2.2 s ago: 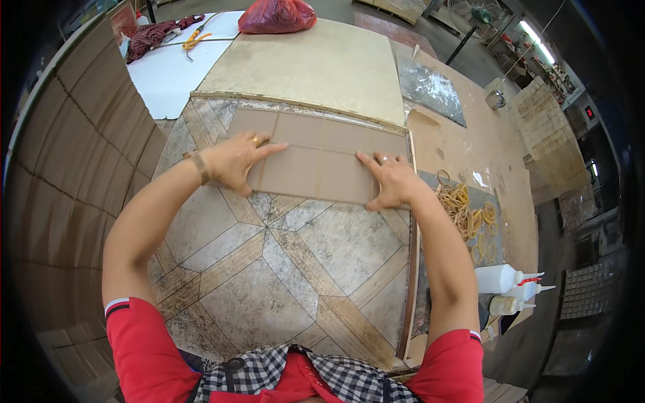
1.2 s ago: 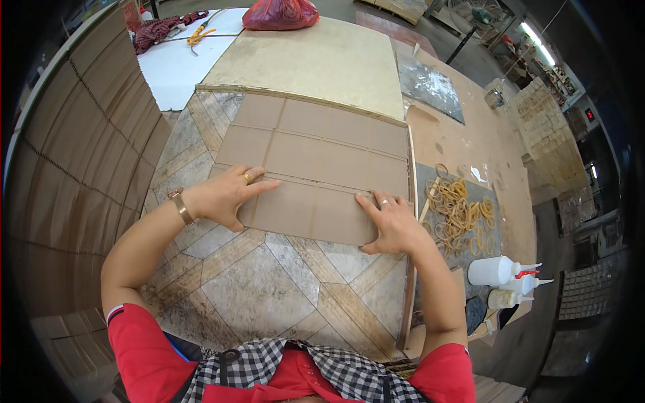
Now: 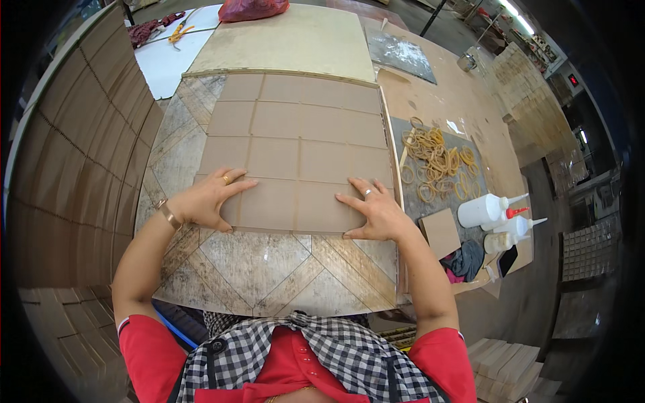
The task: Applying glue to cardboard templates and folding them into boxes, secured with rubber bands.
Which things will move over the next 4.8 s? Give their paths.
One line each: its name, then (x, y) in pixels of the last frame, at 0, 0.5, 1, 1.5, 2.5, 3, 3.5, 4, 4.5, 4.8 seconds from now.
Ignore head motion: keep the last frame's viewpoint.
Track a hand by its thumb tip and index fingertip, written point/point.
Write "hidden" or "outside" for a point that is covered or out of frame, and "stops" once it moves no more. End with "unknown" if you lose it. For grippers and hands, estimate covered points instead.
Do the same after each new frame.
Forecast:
white glue bottle with long nozzle: (480, 211) (480, 211) (480, 211) (480, 211) (480, 211) (480, 211) (484, 200) (488, 173) (458, 169) (440, 157)
brown scored cardboard strip: (297, 206) (292, 262) stops
left hand: (229, 232)/(256, 183) (225, 283)/(239, 244) (190, 155)/(205, 149) (181, 133)/(194, 127) (209, 95)/(215, 91) (260, 274)/(265, 252) (245, 281)/(246, 264) (229, 285)/(220, 267) (228, 286)/(211, 259) (234, 288)/(221, 265)
right hand: (351, 236)/(340, 196) (346, 285)/(342, 258) (339, 305)/(342, 297) (342, 301)/(344, 296) (340, 303)/(342, 299) (486, 230)/(472, 217) (481, 222)/(483, 197) (508, 192)/(496, 166) (482, 188)/(471, 160) (453, 157)/(450, 149)

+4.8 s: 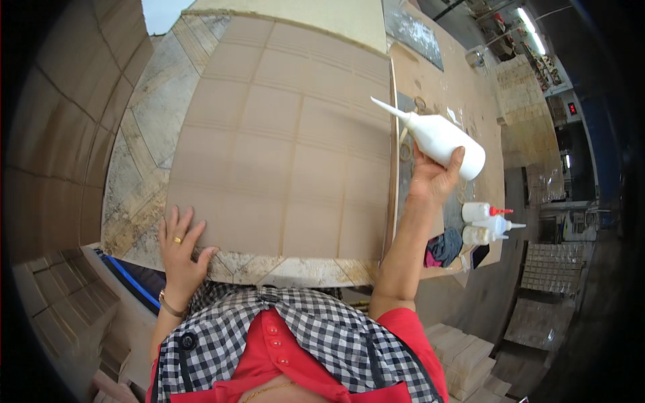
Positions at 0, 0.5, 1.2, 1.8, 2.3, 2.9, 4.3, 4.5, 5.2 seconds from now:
white glue bottle with long nozzle: (444, 144) (374, 43) outside outside (365, 18) (434, 62) (283, 15) (302, 17) (441, 87)
left hand: (212, 251)/(201, 225) (220, 256)/(207, 232) (227, 265)/(211, 243) (228, 266)/(211, 243) (221, 263)/(206, 242) (215, 263)/(196, 243) (224, 260)/(209, 241) (224, 260)/(208, 241) (220, 259)/(201, 240)
right hand: (461, 148)/(455, 139) (374, 36)/(386, 39) outside outside (360, 17)/(372, 13) (430, 58)/(440, 59) (272, 15)/(291, 7) (293, 18)/(312, 10) (440, 85)/(449, 83)

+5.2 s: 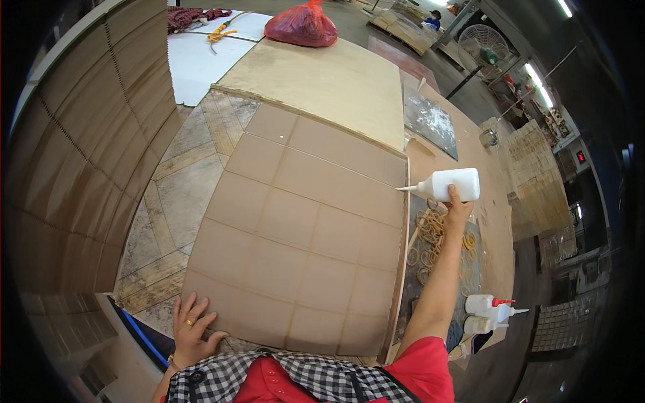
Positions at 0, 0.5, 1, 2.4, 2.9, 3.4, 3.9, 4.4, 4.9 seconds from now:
white glue bottle with long nozzle: (453, 185) (452, 198) (308, 160) (457, 225) (442, 225) (298, 201) (271, 202) (366, 235) (453, 266)
right hand: (451, 185)/(460, 179) (462, 195)/(457, 194) (301, 158)/(320, 149) (456, 227)/(463, 218) (458, 228)/(449, 218) (292, 204)/(309, 186) (256, 212)/(279, 185) (357, 246)/(377, 221) (449, 273)/(459, 256)

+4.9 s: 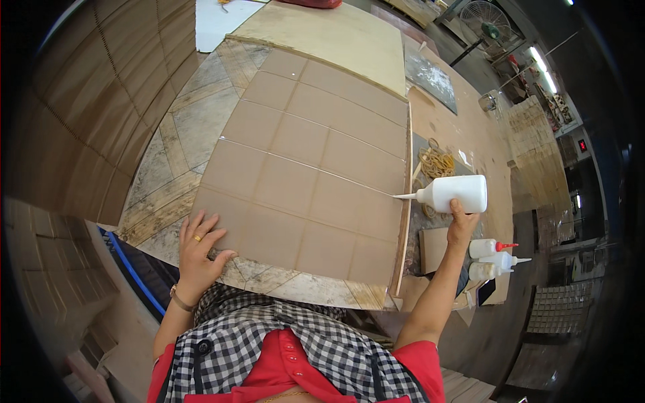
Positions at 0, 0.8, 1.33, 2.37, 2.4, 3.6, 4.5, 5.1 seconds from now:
white glue bottle with long nozzle: (457, 194) (369, 177) (267, 163) (445, 233) (450, 235) (437, 146) (421, 104) (423, 213)
left hand: (232, 255)/(222, 235) (244, 257)/(240, 240) (247, 256)/(242, 239) (236, 256)/(233, 240) (235, 256)/(232, 240) (227, 257)/(223, 240) (228, 263)/(223, 245) (226, 254)/(225, 236)
right hand: (453, 200)/(462, 188) (386, 181)/(377, 164) (251, 175)/(275, 147) (433, 246)/(451, 220) (439, 249)/(457, 223) (441, 139)/(442, 145) (411, 93)/(435, 108) (411, 206)/(429, 205)

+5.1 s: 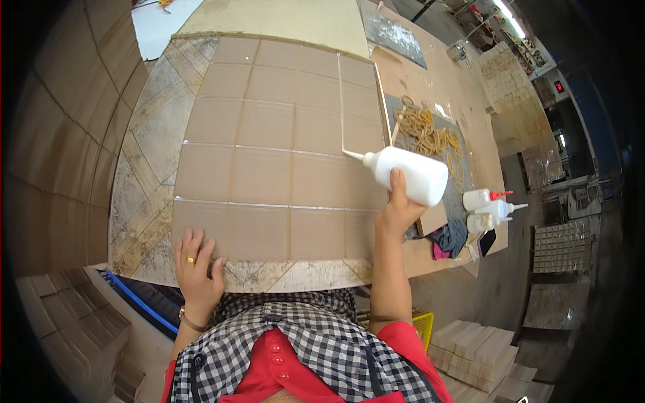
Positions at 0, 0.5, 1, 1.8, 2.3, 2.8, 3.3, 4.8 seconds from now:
white glue bottle with long nozzle: (409, 175) (417, 289) (425, 173) (355, 50) (351, 56) (370, 154) (379, 271) (312, 30)
left hand: (217, 261)/(211, 243) (215, 257)/(209, 240) (218, 260)/(211, 243) (227, 272)/(216, 253) (225, 268)/(215, 249) (222, 261)/(215, 245) (221, 259)/(212, 243) (232, 270)/(224, 256)
right hand: (396, 171)/(414, 165) (402, 294)/(426, 278) (439, 171)/(429, 166) (345, 40)/(368, 53) (335, 50)/(368, 55) (352, 155)/(375, 143) (358, 284)/(382, 260) (297, 24)/(327, 31)

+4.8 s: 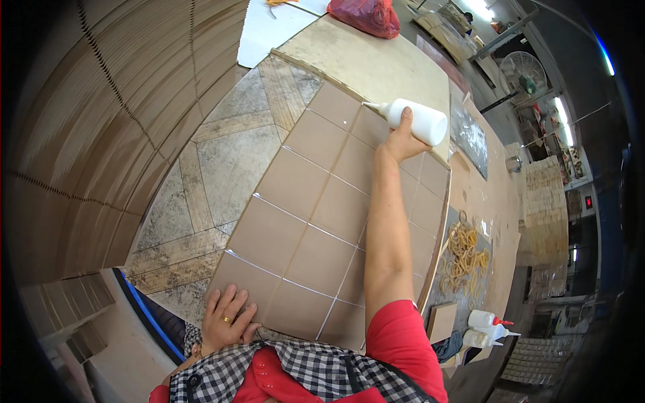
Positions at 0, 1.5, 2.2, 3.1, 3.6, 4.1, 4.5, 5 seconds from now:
white glue bottle with long nozzle: (416, 121) (353, 347) (420, 326) (483, 203) (480, 189) (478, 218) (471, 265) (453, 322)
left hand: (255, 323)/(253, 309) (232, 306)/(242, 304) (233, 310)/(239, 305) (225, 312)/(228, 307) (225, 314)/(226, 309) (228, 310)/(230, 304) (229, 307)/(231, 301) (228, 302)/(231, 298)
right hand: (407, 110)/(428, 127) (334, 357)/(358, 333) (441, 342)/(432, 313) (480, 190)/(488, 211) (470, 176)/(487, 197) (468, 207)/(489, 226) (460, 256)/(484, 270) (442, 315)/(466, 319)

